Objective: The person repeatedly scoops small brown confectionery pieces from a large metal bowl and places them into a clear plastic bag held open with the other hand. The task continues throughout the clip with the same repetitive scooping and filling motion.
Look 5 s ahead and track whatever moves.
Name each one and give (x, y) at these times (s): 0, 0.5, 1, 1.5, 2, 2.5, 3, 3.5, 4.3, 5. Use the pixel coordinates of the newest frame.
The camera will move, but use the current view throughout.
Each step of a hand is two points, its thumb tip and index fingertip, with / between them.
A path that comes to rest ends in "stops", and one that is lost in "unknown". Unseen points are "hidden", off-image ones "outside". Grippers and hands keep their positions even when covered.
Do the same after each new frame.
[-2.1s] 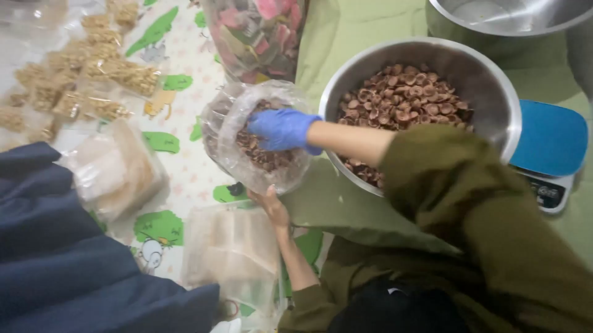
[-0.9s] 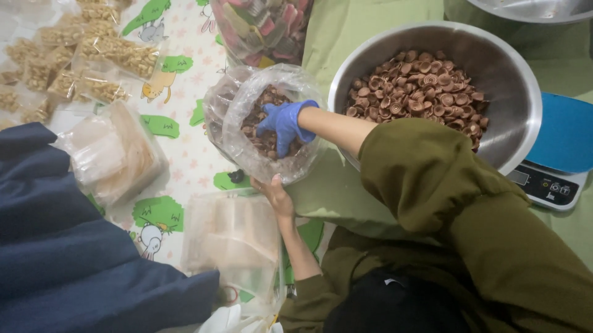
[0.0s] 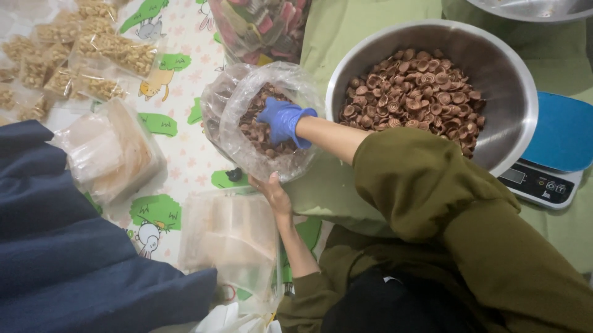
handful of brown snack pieces: (271, 122) (264, 106) (341, 88) (416, 96) hidden hidden hidden hidden hidden hidden
handful of brown snack pieces: hidden hidden hidden hidden hidden hidden hidden (273, 115) (399, 85) hidden
left hand: (277, 175)/(251, 167) (276, 177)/(251, 168) (275, 176)/(254, 168) (274, 177)/(247, 179) (273, 172)/(250, 170) stops
right hand: (277, 145)/(260, 124) (256, 121)/(252, 112) (332, 99)/(319, 92) (406, 114)/(393, 102) (293, 137)/(283, 121) (285, 167)/(265, 133) (282, 159)/(267, 140) (264, 130)/(258, 120) (399, 96)/(386, 90) (283, 164)/(266, 106)

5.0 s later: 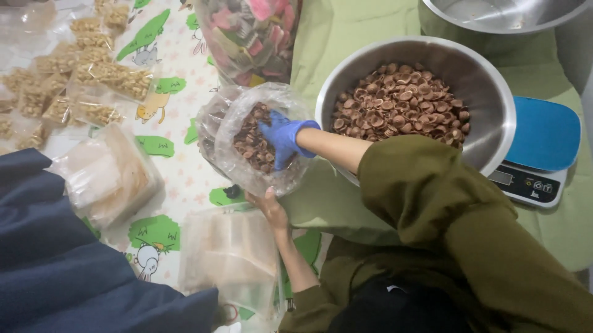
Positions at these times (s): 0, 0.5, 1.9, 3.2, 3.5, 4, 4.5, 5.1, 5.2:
right hand: (278, 178)/(259, 123) (274, 178)/(264, 134) (249, 138)/(247, 127) (387, 144)/(368, 118) (399, 119)/(392, 99) (252, 158)/(247, 152) (259, 168)/(241, 158) (269, 172)/(241, 154) (267, 171)/(239, 153)

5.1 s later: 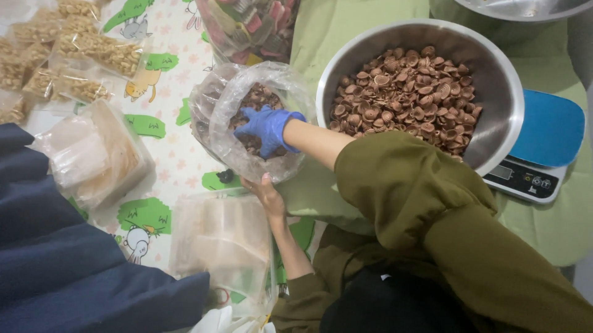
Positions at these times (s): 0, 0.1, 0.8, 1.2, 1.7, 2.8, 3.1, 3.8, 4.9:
handful of brown snack pieces: hidden hidden (251, 119) (358, 79) hidden hidden hidden hidden hidden
left hand: (266, 176)/(242, 169) (266, 176)/(242, 169) (267, 179)/(244, 169) (264, 179)/(248, 176) (262, 178)/(237, 184) (266, 178)/(241, 172) stops
right hand: (269, 157)/(240, 138) (267, 156)/(238, 137) (262, 130)/(239, 118) (360, 98)/(344, 82) (359, 103)/(354, 89) (259, 141)/(242, 134) (267, 164)/(235, 128) (269, 157)/(245, 136) (299, 129)/(275, 95)

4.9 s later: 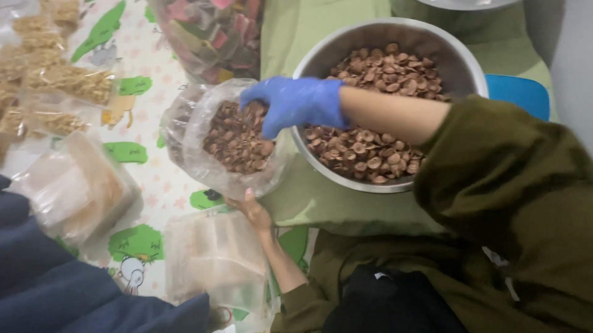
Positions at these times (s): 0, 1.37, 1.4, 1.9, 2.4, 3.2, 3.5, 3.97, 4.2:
handful of brown snack pieces: hidden hidden hidden hidden hidden hidden (229, 136) (237, 127) (307, 92)
right hand: (266, 143)/(239, 111) (243, 173)/(216, 160) (246, 175)/(214, 162) (230, 157)/(220, 130) (242, 153)/(225, 146) (254, 172)/(230, 155) (234, 156)/(223, 139) (244, 148)/(227, 131) (313, 108)/(311, 103)

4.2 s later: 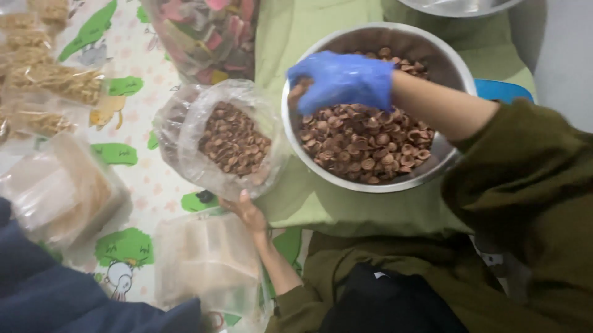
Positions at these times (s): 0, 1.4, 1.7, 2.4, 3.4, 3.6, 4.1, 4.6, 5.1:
handful of brown snack pieces: hidden hidden hidden hidden (223, 142) (244, 128) hidden hidden hidden
right hand: (307, 107)/(304, 103) (227, 168)/(213, 157) (220, 171)/(213, 160) (243, 179)/(219, 157) (226, 158)/(219, 146) (246, 142)/(233, 128) (333, 121)/(322, 99) (221, 151)/(214, 139) (232, 138)/(228, 127)

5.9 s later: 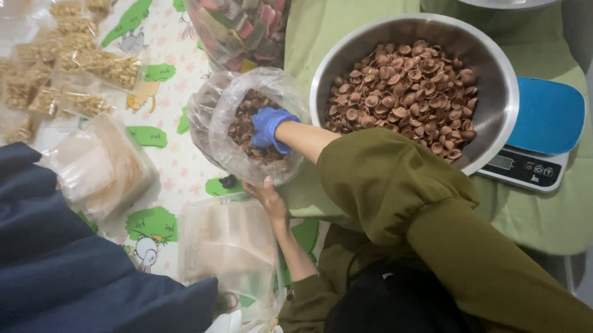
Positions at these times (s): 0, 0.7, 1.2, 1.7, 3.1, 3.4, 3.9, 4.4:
handful of brown snack pieces: hidden hidden (255, 129) (275, 124) hidden hidden hidden hidden
right hand: (255, 145)/(260, 127) (267, 165)/(258, 135) (252, 144)/(245, 131) (261, 129)/(249, 114) (393, 116)/(380, 94) (308, 139)/(290, 130) (261, 160)/(238, 149) (243, 124)/(252, 116)

